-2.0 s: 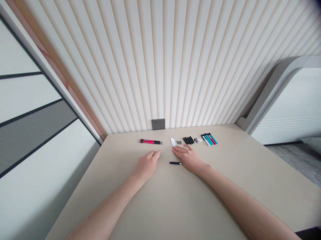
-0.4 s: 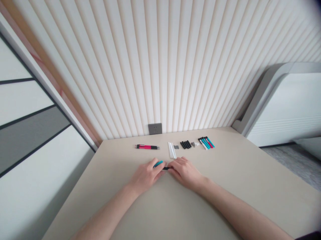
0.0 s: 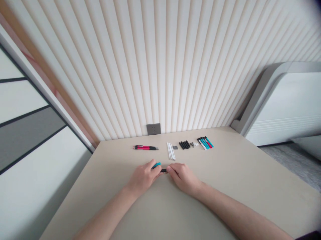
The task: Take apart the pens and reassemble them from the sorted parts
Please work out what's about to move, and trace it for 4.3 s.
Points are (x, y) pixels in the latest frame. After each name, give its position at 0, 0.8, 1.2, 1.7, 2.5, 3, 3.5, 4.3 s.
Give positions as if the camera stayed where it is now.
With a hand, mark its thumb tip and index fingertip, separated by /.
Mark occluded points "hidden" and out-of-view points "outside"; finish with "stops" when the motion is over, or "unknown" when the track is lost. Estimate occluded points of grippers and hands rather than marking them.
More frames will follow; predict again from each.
black pen grip section: (164, 171) (164, 169) (162, 166) stops
small metal pen tip: hidden (170, 169) (160, 184) (162, 187) (197, 141) (193, 146) (192, 146) hidden
right hand: (168, 169)/(169, 177) (167, 171)/(164, 168) (169, 167)/(166, 170) (164, 187)/(163, 188) (199, 141)/(197, 142) (194, 146)/(193, 148) (194, 147)/(192, 148) (179, 156)/(176, 154)

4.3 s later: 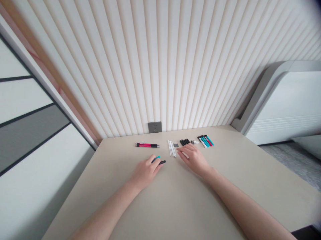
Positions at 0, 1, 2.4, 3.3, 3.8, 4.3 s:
teal pen barrel: (156, 159) (156, 158) (155, 157) (156, 160) (166, 165) (166, 164)
black pen grip section: (162, 162) (165, 162) (182, 145) hidden hidden hidden
left hand: (161, 165)/(159, 164) (161, 165)/(159, 164) (158, 163)/(159, 162) (153, 165)/(165, 155) (161, 168)/(164, 163) (161, 167)/(164, 164)
right hand: (179, 153)/(176, 151) (171, 165)/(167, 164) (183, 148)/(183, 148) (177, 152)/(174, 150) (169, 166)/(168, 165) (169, 165)/(167, 162)

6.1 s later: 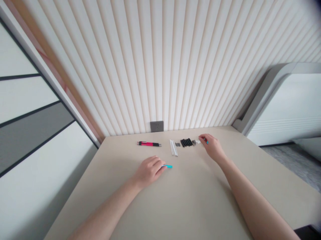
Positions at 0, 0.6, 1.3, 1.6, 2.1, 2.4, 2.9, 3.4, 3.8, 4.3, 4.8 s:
teal pen barrel: (168, 166) (167, 166) (168, 165) (169, 164) (207, 130) (214, 137) (211, 139) (214, 142) stops
pink pen: (149, 145) (149, 145) (149, 145) (149, 145) (149, 145) (149, 145) (149, 145) (149, 147) (150, 151) (163, 166) (162, 173)
black pen grip section: hidden hidden hidden hidden hidden hidden hidden (156, 146) (155, 147) (159, 156) (165, 168)
left hand: (165, 168)/(164, 167) (164, 168)/(165, 166) (164, 166)/(166, 164) (162, 166)/(167, 164) (162, 166)/(169, 162) (161, 164)/(166, 160) (146, 151)/(150, 148) (142, 150)/(147, 146) (146, 153)/(147, 153) (156, 166)/(159, 165) (162, 170)/(160, 173)
right hand: (200, 139)/(199, 140) (201, 143)/(200, 143) (193, 142)/(190, 141) (170, 168)/(165, 164) (209, 135)/(207, 133) (216, 140)/(214, 140) (215, 140)/(213, 141) (214, 136)/(212, 134) (198, 142)/(194, 140) (168, 166)/(164, 162) (168, 170)/(170, 172)

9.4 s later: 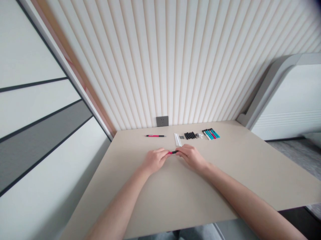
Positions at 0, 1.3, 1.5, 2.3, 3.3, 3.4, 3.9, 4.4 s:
small metal pen tip: hidden (179, 151) (177, 148) (198, 138) (197, 135) hidden hidden hidden
right hand: (177, 153)/(175, 154) (178, 152)/(174, 151) (179, 150)/(175, 148) (200, 141)/(199, 139) (197, 136)/(196, 135) (191, 139)/(189, 138) (176, 153)/(174, 154) (176, 153)/(176, 155)

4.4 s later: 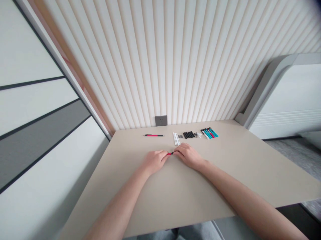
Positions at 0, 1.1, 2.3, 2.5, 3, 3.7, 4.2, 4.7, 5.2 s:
pink pen: (169, 154) (171, 155) (170, 156) (169, 153) (169, 153) (169, 154) (169, 153) (169, 154) (161, 148)
black pen grip section: (173, 153) (176, 155) (174, 155) (173, 153) (173, 152) (173, 153) (175, 153) (177, 152) (184, 145)
left hand: (169, 155)/(167, 159) (170, 158)/(167, 159) (172, 156)/(173, 160) (169, 156)/(169, 157) (168, 155)/(167, 156) (169, 156)/(167, 156) (169, 156)/(166, 157) (169, 156)/(168, 155) (161, 153)/(168, 149)
right hand: (175, 153)/(175, 154) (174, 157)/(171, 156) (176, 155)/(176, 159) (173, 155)/(170, 154) (176, 152)/(173, 153) (176, 152)/(174, 155) (174, 155)/(172, 152) (176, 154)/(172, 154) (182, 147)/(178, 145)

